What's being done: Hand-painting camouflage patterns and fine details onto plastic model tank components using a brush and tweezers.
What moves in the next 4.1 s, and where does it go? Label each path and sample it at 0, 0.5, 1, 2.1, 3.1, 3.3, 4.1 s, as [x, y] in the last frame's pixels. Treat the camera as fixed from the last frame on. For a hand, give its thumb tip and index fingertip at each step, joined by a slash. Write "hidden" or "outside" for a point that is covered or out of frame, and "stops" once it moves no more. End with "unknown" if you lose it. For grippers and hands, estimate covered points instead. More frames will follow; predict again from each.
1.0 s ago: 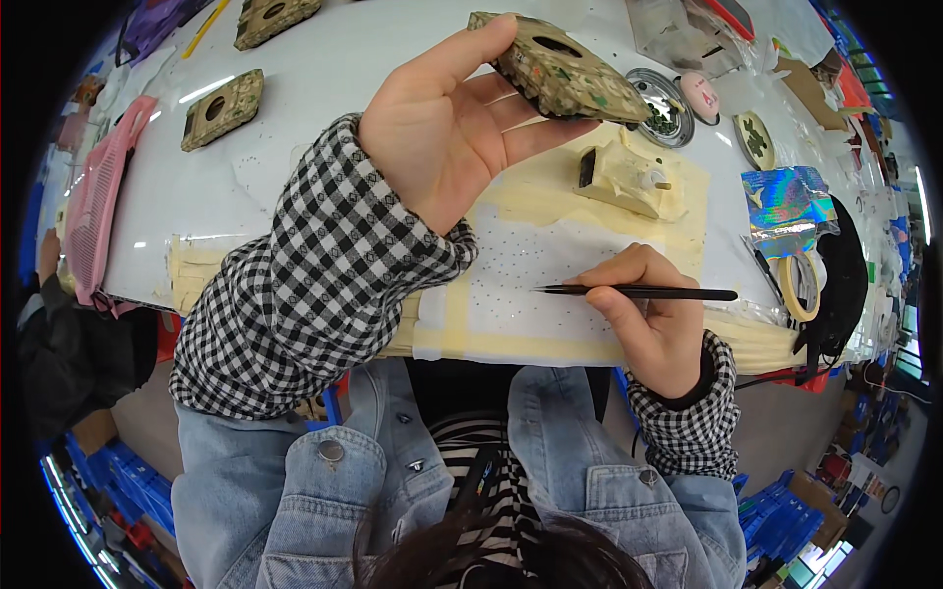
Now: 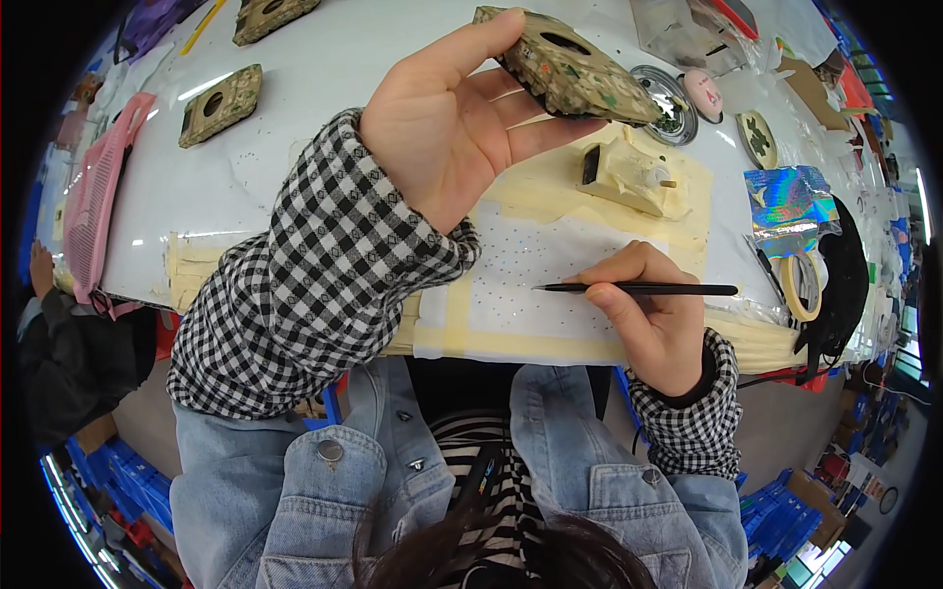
camouflage model tank hull: [567, 66] [569, 67] hidden [586, 115] stops
black tweezers: [637, 289] [636, 288] [639, 288] [779, 221] [767, 226] stops
right hand: [587, 291]/[589, 285] [587, 291]/[588, 285] [591, 291]/[591, 284] [723, 194]/[711, 169] [700, 198]/[703, 170] [699, 198]/[703, 170] [709, 209]/[712, 179]

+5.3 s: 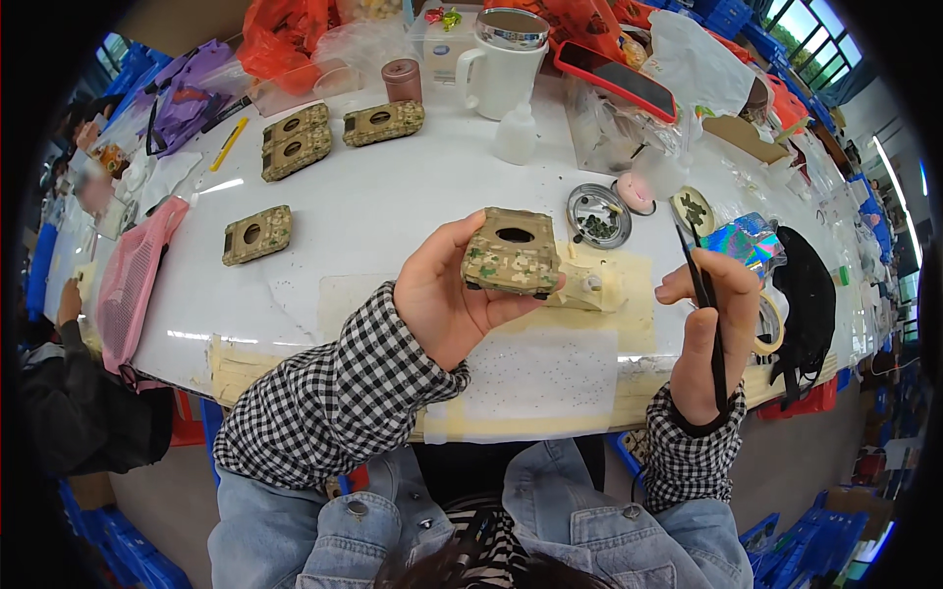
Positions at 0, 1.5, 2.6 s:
camouflage model tank hull: [511, 252] [537, 265] [530, 256]
black tweezers: [710, 317] hidden [728, 309]
left hand: [466, 215]/[529, 228] [496, 216]/[532, 217] [485, 211]/[519, 212]

